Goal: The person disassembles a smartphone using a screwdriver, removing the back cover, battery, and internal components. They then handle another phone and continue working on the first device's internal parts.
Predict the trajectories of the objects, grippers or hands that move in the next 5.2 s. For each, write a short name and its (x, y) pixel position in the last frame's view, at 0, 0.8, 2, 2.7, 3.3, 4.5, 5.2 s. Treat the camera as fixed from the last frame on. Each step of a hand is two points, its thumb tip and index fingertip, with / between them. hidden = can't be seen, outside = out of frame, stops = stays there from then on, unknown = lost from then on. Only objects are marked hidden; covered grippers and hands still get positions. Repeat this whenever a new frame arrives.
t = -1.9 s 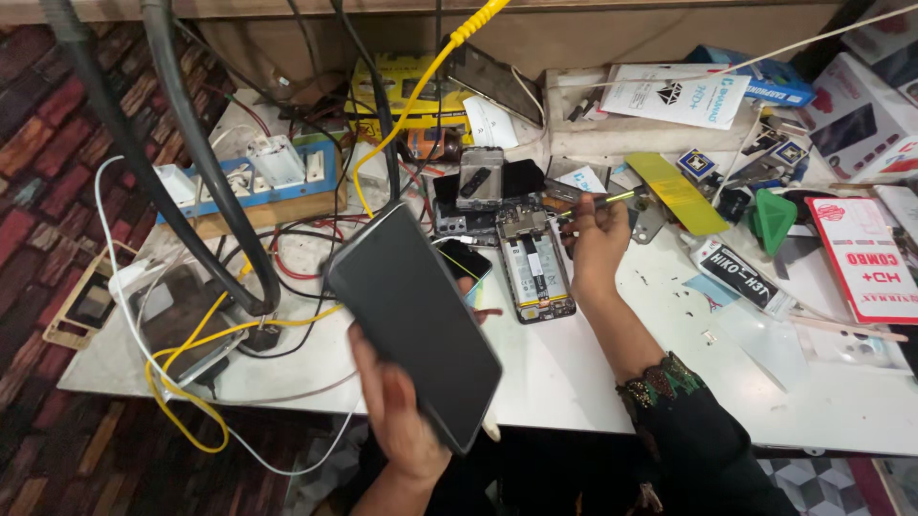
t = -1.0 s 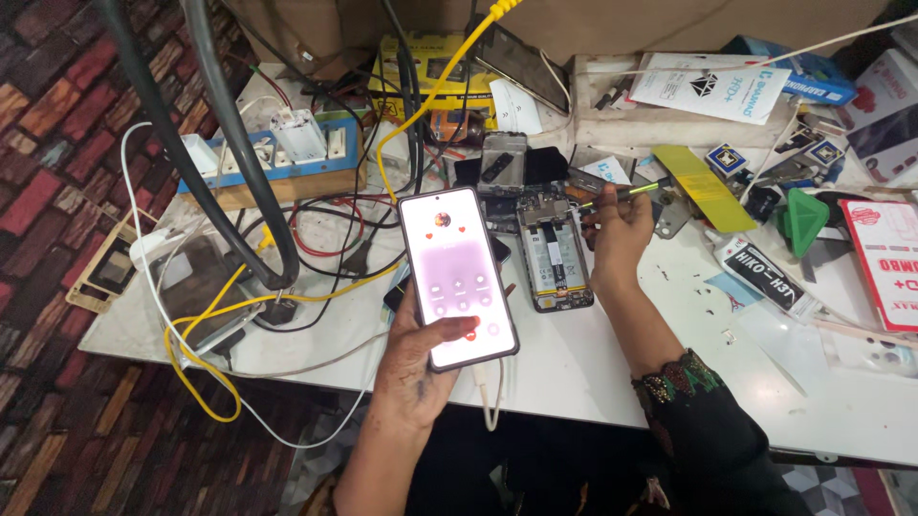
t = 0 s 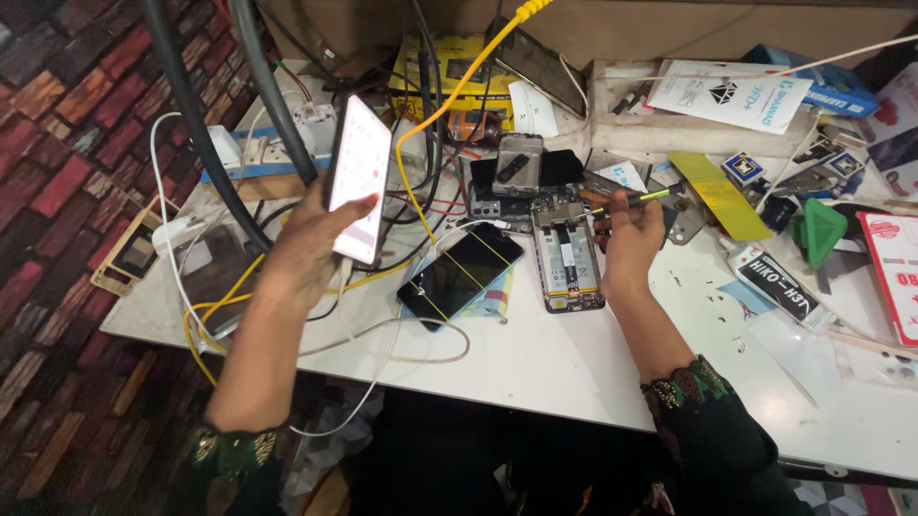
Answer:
black smartphone with charging cable: (359, 181) (383, 126) (393, 126) stops
opened smartphone with exposed battery: (567, 255) (567, 255) (567, 255) (574, 261) (573, 255) (588, 245) (590, 240)
green precision screwdriver: (640, 199) (649, 204) (653, 195) (648, 214) (614, 226) (638, 222) (652, 220)
left hand: (374, 194)/(359, 167) (393, 88)/(382, 119) (404, 124)/(385, 106) (556, 198)/(560, 186) (559, 201)/(553, 188) (558, 196)/(542, 173) (563, 202)/(565, 197)
right hand: (618, 193)/(620, 199) (626, 197)/(628, 203) (631, 188)/(629, 196) (636, 199)/(640, 195) (598, 218)/(622, 203) (612, 215)/(639, 204) (622, 221)/(650, 203)

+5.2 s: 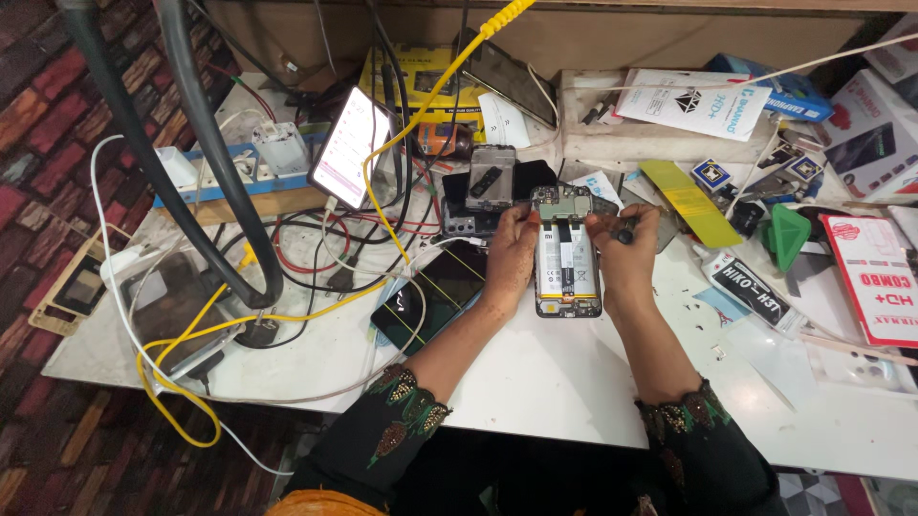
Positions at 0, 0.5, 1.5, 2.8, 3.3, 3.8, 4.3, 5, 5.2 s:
opened smartphone with exposed battery: (565, 252) (565, 252) (581, 282) (563, 280) (565, 282) stops
green precision screwdriver: (624, 232) (626, 235) (642, 260) (651, 257) (650, 256) (659, 255) stops
left hand: (535, 218)/(537, 211) (546, 222)/(544, 208) (564, 252)/(561, 240) (559, 249)/(552, 234) (562, 249)/(555, 235) stops
right hand: (595, 234)/(621, 215) (598, 239)/(624, 218) (607, 247)/(640, 239) (632, 231)/(628, 238) (632, 229)/(628, 237) (641, 225)/(634, 239) stops

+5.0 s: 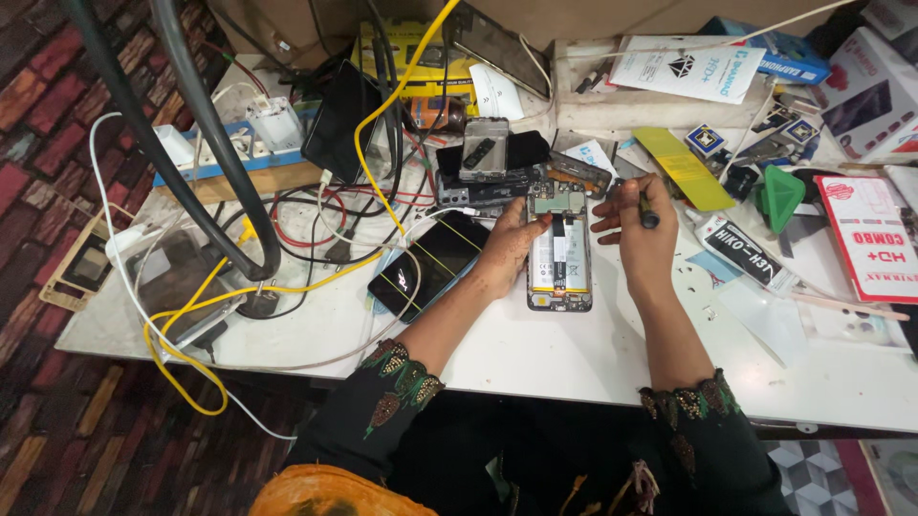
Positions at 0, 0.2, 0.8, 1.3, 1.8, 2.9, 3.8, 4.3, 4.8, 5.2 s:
green precision screwdriver: (645, 209) (646, 208) (653, 208) (654, 205) (682, 242) (660, 202) (654, 203) (651, 208) (645, 212) (639, 212)
left hand: (550, 217)/(549, 203) (550, 218)/(549, 203) (548, 220)/(549, 211) (550, 224)/(551, 215) (551, 221)/(553, 214) (547, 221)/(547, 205) (559, 226)/(558, 220) stops
right hand: (627, 181)/(623, 197) (629, 181)/(622, 196) (638, 178)/(627, 193) (640, 178)/(627, 193) (683, 220)/(661, 231) (639, 191)/(622, 190) (648, 191)/(632, 200) (648, 194)/(631, 205) (645, 197)/(627, 208) (640, 196)/(621, 208)

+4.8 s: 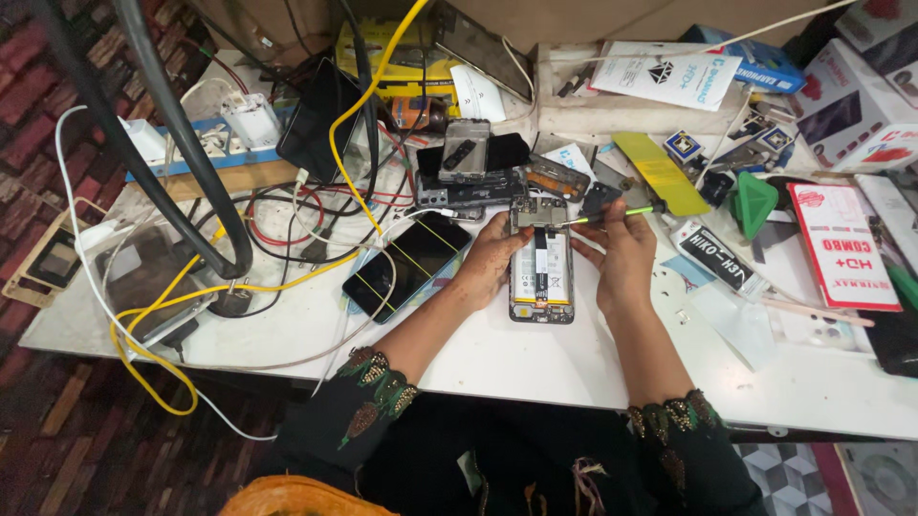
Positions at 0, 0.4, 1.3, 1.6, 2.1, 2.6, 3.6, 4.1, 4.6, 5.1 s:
right hand: (617, 201)/(600, 211) (612, 199)/(595, 211) (615, 200)/(597, 208) (605, 202)/(595, 211) (599, 206)/(596, 212) (597, 207)/(596, 213) (599, 206)/(600, 210) (599, 210)/(593, 218) stops

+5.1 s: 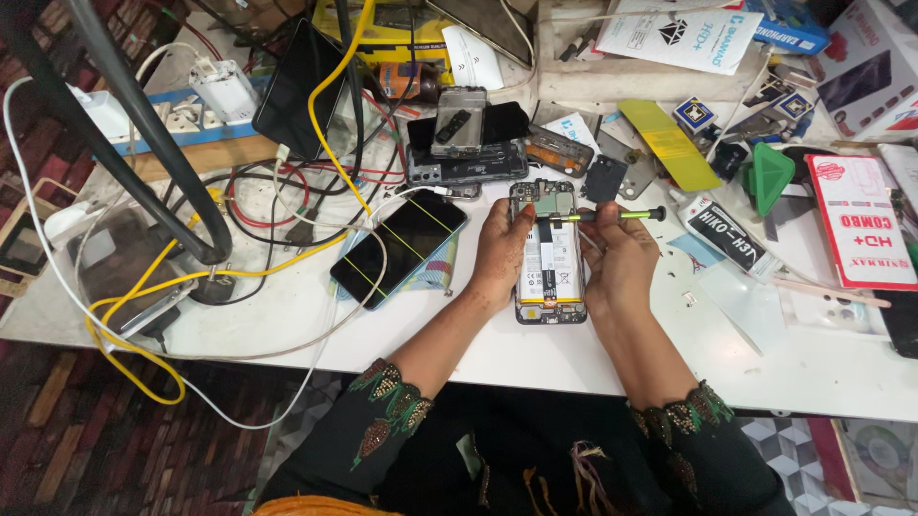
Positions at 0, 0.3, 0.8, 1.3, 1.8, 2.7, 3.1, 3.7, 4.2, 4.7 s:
opened smartphone with exposed battery: (546, 252) (547, 252) (546, 251) (547, 249) (548, 251) (553, 248) (556, 248) stops
green precision screwdriver: (614, 215) (616, 216) (636, 212) (654, 207) (627, 222) (605, 219) (613, 222) (625, 221) stops
left hand: (530, 207)/(537, 207) (532, 208)/(537, 206) (527, 205)/(534, 205) (531, 206)/(535, 203) (538, 217)/(540, 203) (542, 226)/(536, 187) (549, 216)/(543, 188) (526, 291)/(531, 285) (404, 373)/(407, 365) (379, 367)/(378, 352)
right hand: (608, 206)/(601, 214) (612, 206)/(605, 213) (639, 198)/(621, 203) (648, 188)/(651, 189) (609, 189)/(603, 195) (579, 200)/(595, 206) (579, 223)/(603, 207) (586, 219)/(614, 207) stops

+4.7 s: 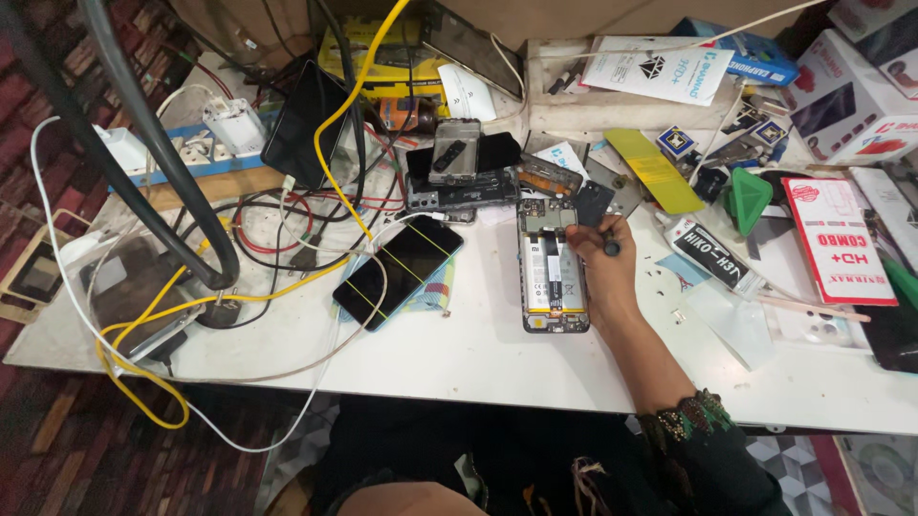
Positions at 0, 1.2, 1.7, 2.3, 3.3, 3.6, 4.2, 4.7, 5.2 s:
opened smartphone with exposed battery: (552, 265) (558, 260) (561, 258) (564, 260) (563, 258) (560, 257) (548, 241) (539, 235) (544, 234)
green precision screwdriver: (610, 242) (620, 244) (623, 242) (626, 243) (619, 241) (618, 240) (618, 239) (566, 256) (572, 250)
left hand: (378, 381)/(378, 367) (513, 195)/(513, 214) (520, 214)/(509, 203) (498, 212)/(496, 193) (552, 235)/(551, 217) (550, 234)/(549, 216) (535, 222)/(534, 202) (532, 222)/(520, 200) (512, 207)/(534, 197)
right hand: (574, 239)/(600, 230) (588, 239)/(614, 226) (591, 236)/(617, 227) (591, 232)/(618, 229) (589, 233)/(615, 226) (591, 219)/(611, 224) (591, 217)/(609, 222) (526, 250)/(569, 236) (539, 259)/(571, 229)

